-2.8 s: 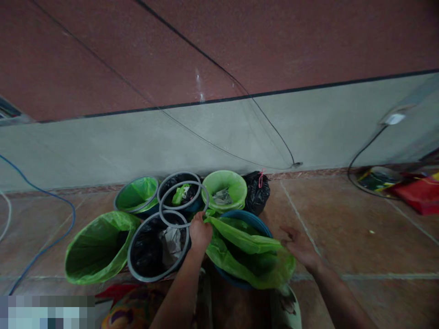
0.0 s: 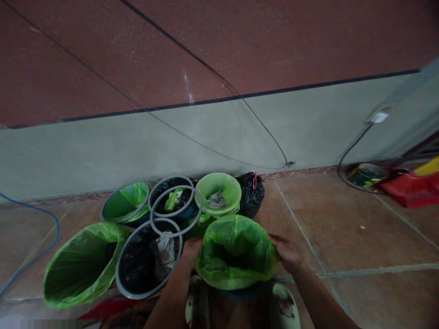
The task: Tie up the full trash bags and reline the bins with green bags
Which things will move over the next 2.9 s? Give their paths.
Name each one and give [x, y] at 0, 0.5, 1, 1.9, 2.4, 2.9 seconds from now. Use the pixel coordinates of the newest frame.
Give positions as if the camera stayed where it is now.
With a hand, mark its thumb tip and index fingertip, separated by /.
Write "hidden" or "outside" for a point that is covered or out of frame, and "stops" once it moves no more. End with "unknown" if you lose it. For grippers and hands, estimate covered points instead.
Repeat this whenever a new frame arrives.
green bin liner: [237, 251] [239, 254] [239, 256] [242, 259] stops
blue plastic bin: [237, 267] [241, 274] [240, 289] [233, 270] [230, 263] [229, 256]
left hand: [205, 244]/[208, 247] [209, 257]/[208, 258] [208, 276]/[209, 275] unknown

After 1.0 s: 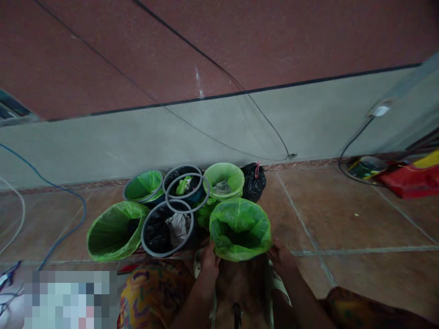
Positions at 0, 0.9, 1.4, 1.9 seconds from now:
blue plastic bin: [240, 239] [235, 230] [233, 226] [232, 222]
right hand: [273, 241]/[271, 242] [272, 237]/[273, 231] [234, 223]/[233, 214] [235, 223]/[235, 226]

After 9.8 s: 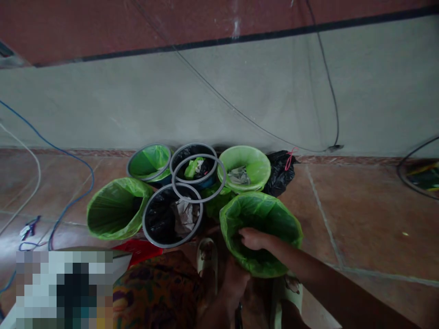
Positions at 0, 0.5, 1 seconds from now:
grey plastic bin ring: [199, 178] [199, 180] [227, 188]
right hand: [242, 242]/[240, 243] [221, 194]/[223, 197] [256, 192]/[257, 197]

